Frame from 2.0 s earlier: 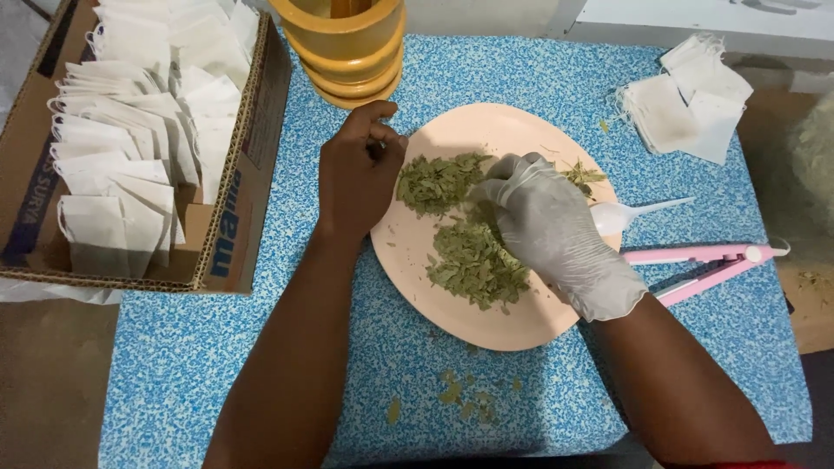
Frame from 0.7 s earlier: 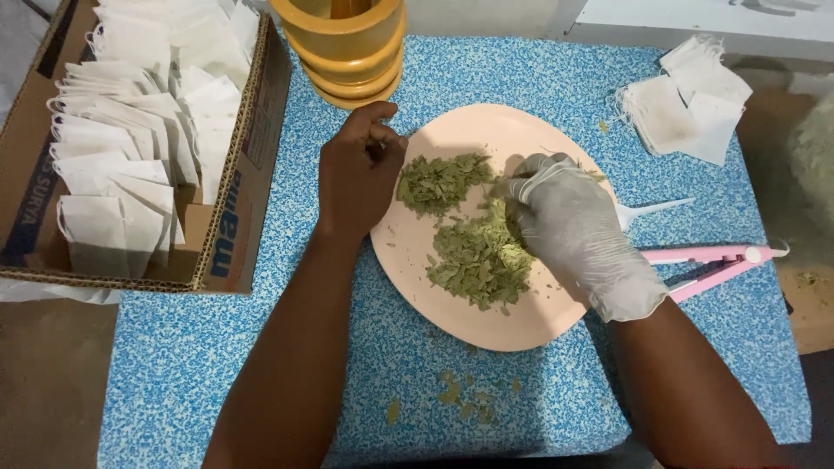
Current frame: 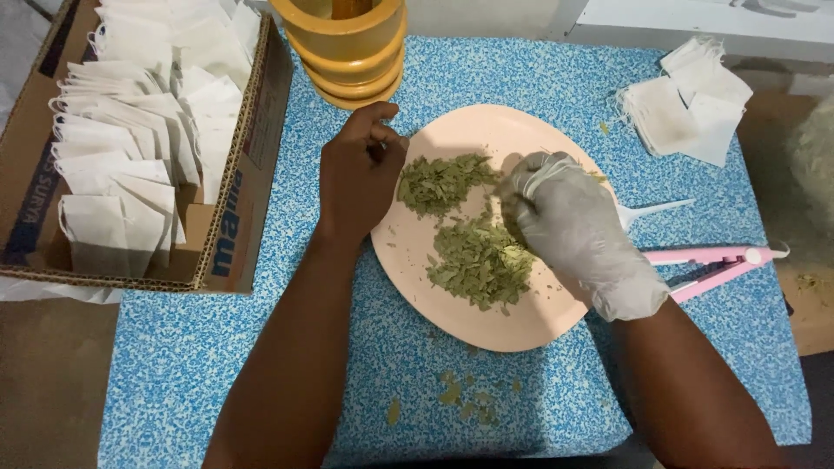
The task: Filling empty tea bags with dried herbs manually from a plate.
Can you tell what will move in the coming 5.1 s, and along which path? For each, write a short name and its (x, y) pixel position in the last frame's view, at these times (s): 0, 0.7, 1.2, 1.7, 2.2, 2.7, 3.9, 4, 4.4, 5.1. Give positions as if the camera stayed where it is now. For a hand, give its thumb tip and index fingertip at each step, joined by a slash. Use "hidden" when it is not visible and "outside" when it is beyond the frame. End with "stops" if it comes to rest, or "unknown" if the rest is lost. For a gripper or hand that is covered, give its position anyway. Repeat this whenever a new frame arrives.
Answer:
pinch of dried herb leaves and stems: (498, 190) (493, 180) (493, 168) (497, 172) (502, 171) (515, 164) (519, 159) (529, 154) (556, 148) (581, 164)
right hand: (513, 202)/(506, 198) (500, 190)/(490, 189) (513, 187)/(503, 177) (526, 190)/(498, 179) (529, 179)/(516, 170) (530, 181)/(523, 163) (543, 184)/(537, 161) (542, 185)/(537, 162) (554, 170)/(580, 138) (587, 216)/(581, 166)

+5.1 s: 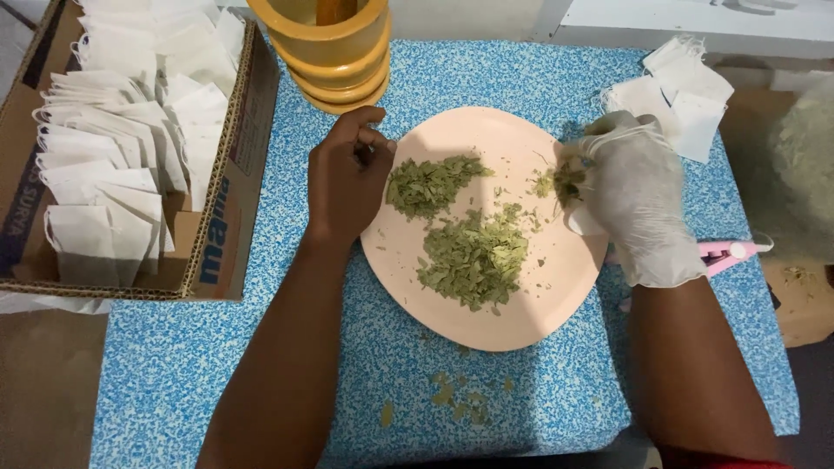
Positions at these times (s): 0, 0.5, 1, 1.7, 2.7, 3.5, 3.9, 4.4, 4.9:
pinch of dried herb leaves and stems: (568, 163) (566, 170) (563, 180) stops
right hand: (576, 214)/(569, 165) (559, 167)/(550, 163) (465, 217)/(444, 200) (455, 216)/(445, 197) (431, 205)/(434, 197) (430, 200)/(440, 202) (432, 204)/(445, 199) (427, 204)/(439, 201) (428, 195)/(446, 197)

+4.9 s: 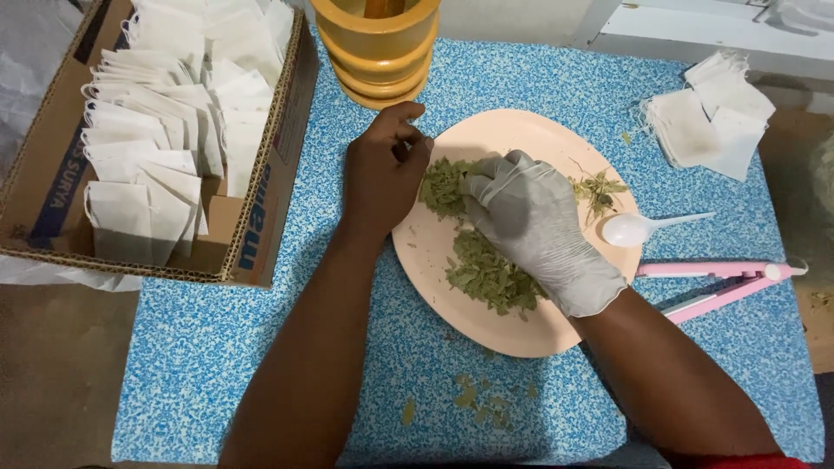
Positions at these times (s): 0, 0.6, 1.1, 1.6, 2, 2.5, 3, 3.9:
right hand: (460, 194)/(476, 198) (483, 187)/(477, 180) (572, 175)/(567, 170) (636, 166)/(630, 164) (636, 176)/(623, 167) (593, 188)/(570, 178) (501, 209)/(491, 203) (502, 212)/(484, 201)

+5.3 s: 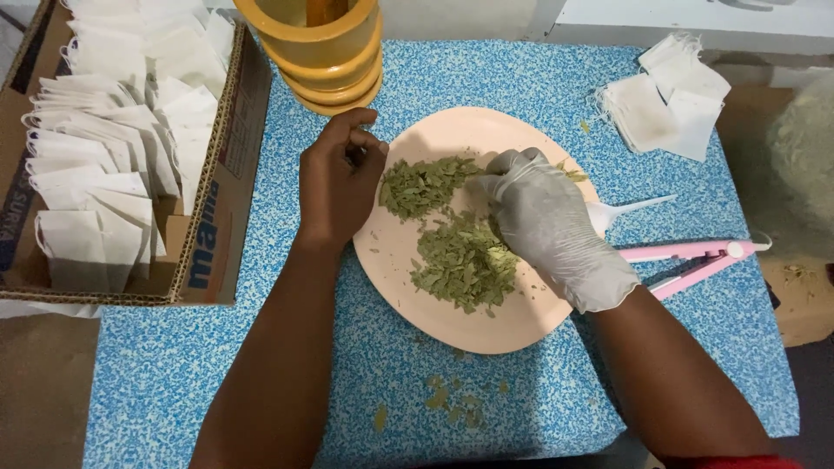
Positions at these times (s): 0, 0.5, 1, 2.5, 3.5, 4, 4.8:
right hand: (482, 208)/(477, 178) (491, 201)/(487, 182) (489, 213)/(470, 192) (509, 201)/(486, 191) (546, 182)/(538, 157) (551, 168)/(543, 151) (450, 206)/(437, 194)

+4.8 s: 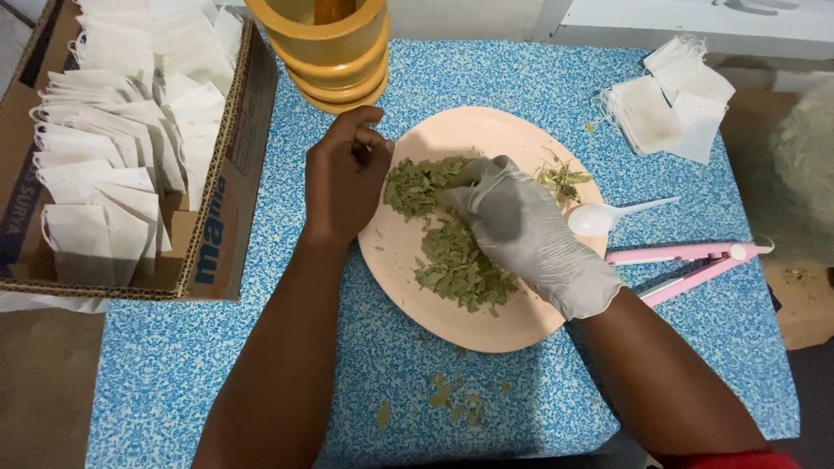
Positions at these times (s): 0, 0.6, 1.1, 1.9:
right hand: (456, 208)/(442, 196) (464, 209)/(447, 194) (449, 225)/(441, 215) (474, 223)/(454, 212)

